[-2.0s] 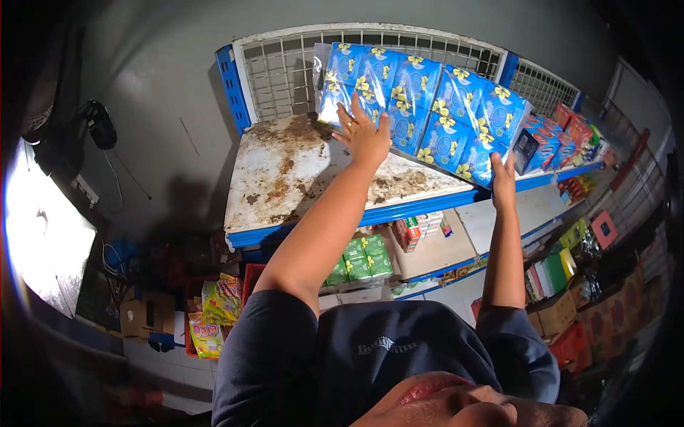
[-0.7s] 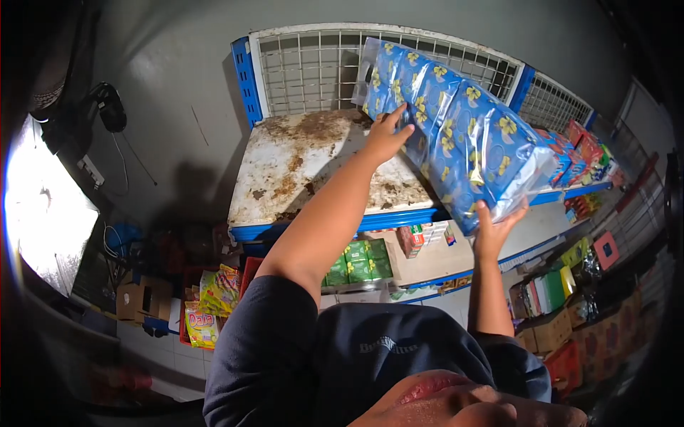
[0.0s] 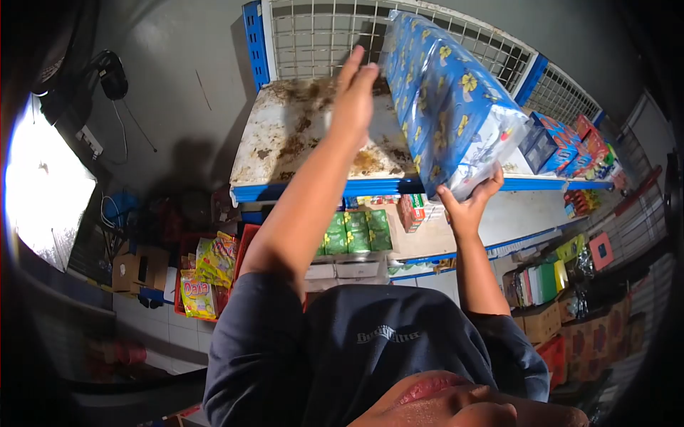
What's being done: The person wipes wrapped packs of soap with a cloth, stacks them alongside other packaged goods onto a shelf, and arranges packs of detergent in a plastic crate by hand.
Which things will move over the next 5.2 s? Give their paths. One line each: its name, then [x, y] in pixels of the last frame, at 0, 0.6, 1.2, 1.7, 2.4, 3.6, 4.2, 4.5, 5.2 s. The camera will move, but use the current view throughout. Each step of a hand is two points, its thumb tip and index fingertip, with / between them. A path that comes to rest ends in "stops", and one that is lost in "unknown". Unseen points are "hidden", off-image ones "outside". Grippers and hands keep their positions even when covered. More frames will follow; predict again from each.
blue floral tissue multipack: [449, 107] [464, 123] [464, 123] [464, 123] [464, 123] [464, 123] [464, 123] [460, 90] [454, 94]
green tissue multipack: [351, 233] [351, 233] [331, 233] [337, 229] [334, 266] [409, 164] [402, 122] [409, 110] [403, 109]
left hand: [370, 67]/[361, 54] [292, 248]/[300, 242] [291, 250]/[282, 243] [292, 242]/[287, 243] [272, 286]/[265, 266] [404, 287]/[378, 193] [405, 216]/[403, 174] [418, 198]/[426, 161] [418, 196]/[420, 158]
right hand: [437, 185]/[494, 160] [415, 248]/[416, 239] [378, 240]/[395, 236] [384, 232]/[395, 228] [415, 274]/[412, 257] [402, 279]/[448, 234] [442, 210]/[468, 185] [454, 194]/[471, 169] [448, 188]/[499, 155]

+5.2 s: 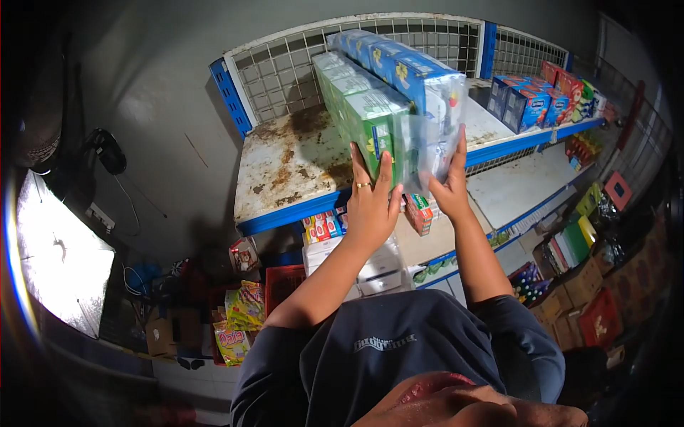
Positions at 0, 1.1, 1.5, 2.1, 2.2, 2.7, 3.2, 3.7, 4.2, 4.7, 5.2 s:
blue floral tissue multipack: [411, 88] [438, 99] stops
green tissue multipack: [366, 115] [374, 134] stops
white tissue multipack in clear wrap: [369, 269] [347, 270] [358, 272] [362, 283] [360, 280] [356, 254] [357, 259] [365, 259] [427, 259] [532, 252] [565, 203]
left hand: [400, 187]/[385, 149] [312, 287]/[301, 275] [325, 313]/[314, 312] [314, 297]/[316, 300] [311, 295]/[316, 296] [298, 270]/[297, 266] [297, 280]/[288, 273] [326, 279]/[320, 273] [384, 269]/[371, 260] [488, 265]/[503, 220] [581, 240]/[615, 178]
right hand: [427, 171]/[463, 124] [417, 278]/[418, 266] [405, 274]/[417, 263] [396, 262]/[402, 266] [398, 259]/[404, 262] [409, 212]/[406, 223] [415, 236]/[417, 228] [409, 258]/[409, 248] [470, 283]/[471, 272] [549, 310]/[549, 302] [573, 246]/[559, 227]

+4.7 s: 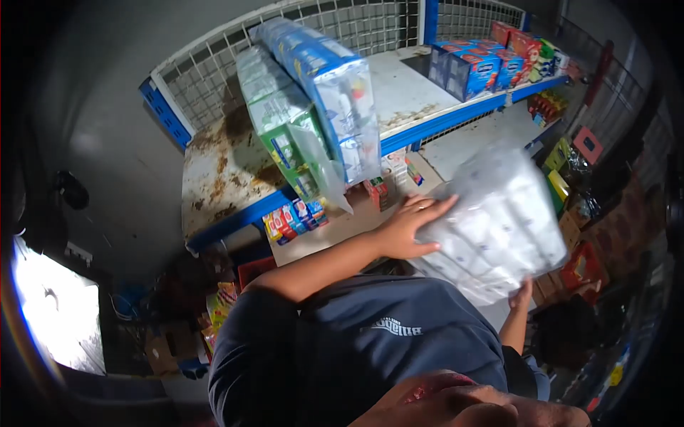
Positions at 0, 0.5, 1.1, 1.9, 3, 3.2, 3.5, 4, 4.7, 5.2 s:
blue floral tissue multipack: [326, 91] [326, 91] [326, 91] [326, 91] [326, 91] [326, 91] [333, 80] [372, 60] [402, 47] [407, 45]
green tissue multipack: [280, 123] [280, 123] [280, 123] [280, 123] [280, 123] [280, 123] [279, 115] [322, 88] [355, 72] [355, 72]
white tissue multipack in clear wrap: [492, 224] [520, 184] [437, 57] [438, 55] [428, 35] [424, 32] [446, 10] stops
left hand: [436, 250]/[449, 201] [523, 248]/[576, 166] outside outside [208, 79]/[192, 0] [200, 160]/[192, 107] [291, 168]/[274, 131] [354, 149]/[312, 103] [388, 120]/[339, 86] [384, 119]/[331, 88]
right hand: [522, 276]/[522, 267] [536, 216]/[519, 196] [508, 125]/[456, 129] [415, 148]/[472, 101] [417, 114]/[436, 82] [419, 111]/[436, 79] [357, 167]/[399, 99] [392, 149]/[400, 108] [421, 120]/[444, 91] [420, 127]/[457, 98]

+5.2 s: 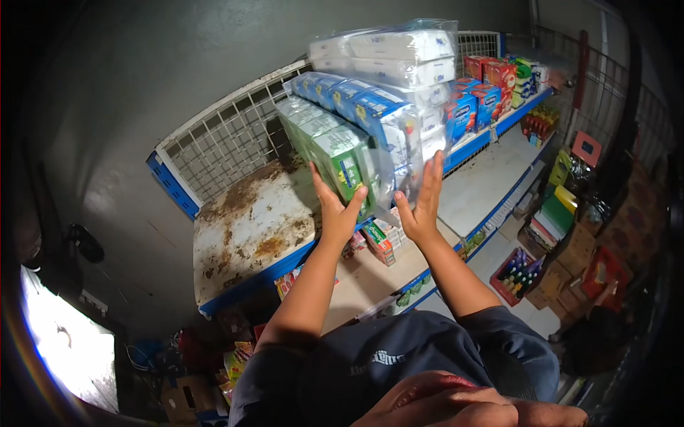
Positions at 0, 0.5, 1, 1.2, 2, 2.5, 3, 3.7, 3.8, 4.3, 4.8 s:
blue floral tissue multipack: [369, 117] [365, 116] [368, 124] [368, 124] [368, 124] [368, 124] [368, 124] [378, 129] [381, 129] [314, 131] [314, 131]
green tissue multipack: [331, 147] [322, 153] [323, 160] [323, 160] [319, 155] [330, 153] stops
left hand: [364, 188]/[314, 163] [366, 188]/[315, 162] [335, 232]/[297, 196] [318, 222]/[287, 184] [331, 184]/[325, 160] [343, 179]/[355, 155] [353, 174]/[369, 150] [371, 200]/[325, 170] [370, 201]/[325, 171] [354, 232]/[327, 203] [325, 361]/[323, 355]
right hand: [399, 191]/[427, 157] [395, 193]/[412, 159] [386, 226]/[391, 196] [389, 230]/[392, 199] [369, 234]/[372, 192] [357, 224]/[380, 178] [371, 241]/[391, 199] [400, 207]/[414, 170] [402, 208]/[419, 171] [415, 214]/[434, 188] [385, 317]/[372, 308]

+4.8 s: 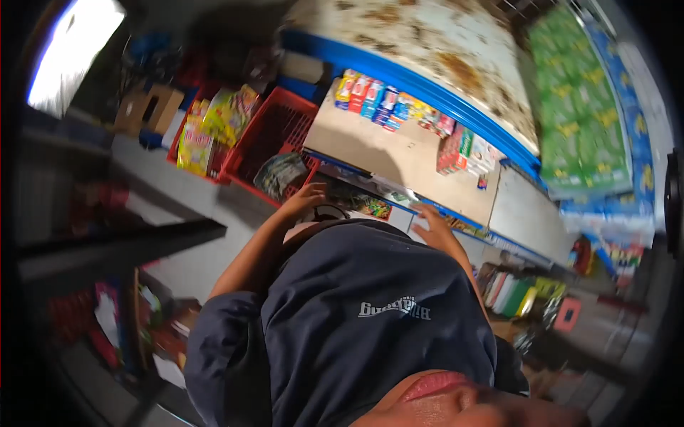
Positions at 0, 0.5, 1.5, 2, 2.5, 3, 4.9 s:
red plastic crate with a checked cloth: [276, 144] [276, 144] [276, 144] [272, 147] [278, 144] [277, 145] [277, 162]
left hand: [324, 196]/[325, 186] [285, 226]/[282, 218] [295, 208]/[292, 197] [298, 202]/[297, 195] stops
right hand: [416, 225]/[417, 205] [353, 202]/[346, 190] [371, 179]/[364, 158] [371, 179]/[365, 160] stops

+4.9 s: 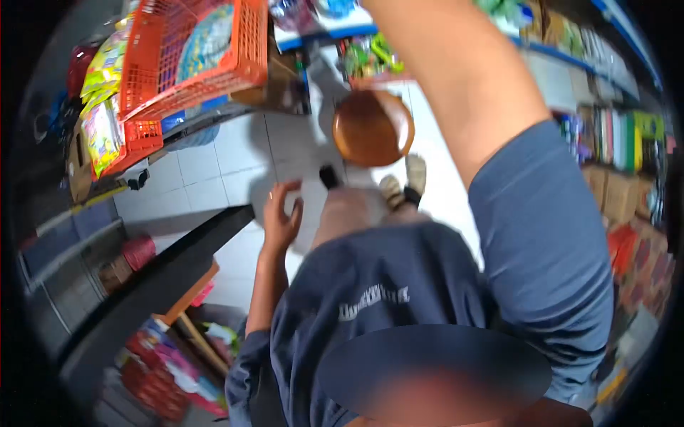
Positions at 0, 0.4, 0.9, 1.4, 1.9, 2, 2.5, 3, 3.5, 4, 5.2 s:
round wooden stool: [373, 128] [373, 128] [373, 128] [373, 128] [371, 126] [372, 128] [368, 134] [275, 203] [231, 210] stops
red plastic crate with a checked cloth: [195, 53] [195, 53] [195, 53] [195, 53] [195, 53] [195, 53] [195, 53] [195, 53] [195, 53] [182, 29] [204, 24]

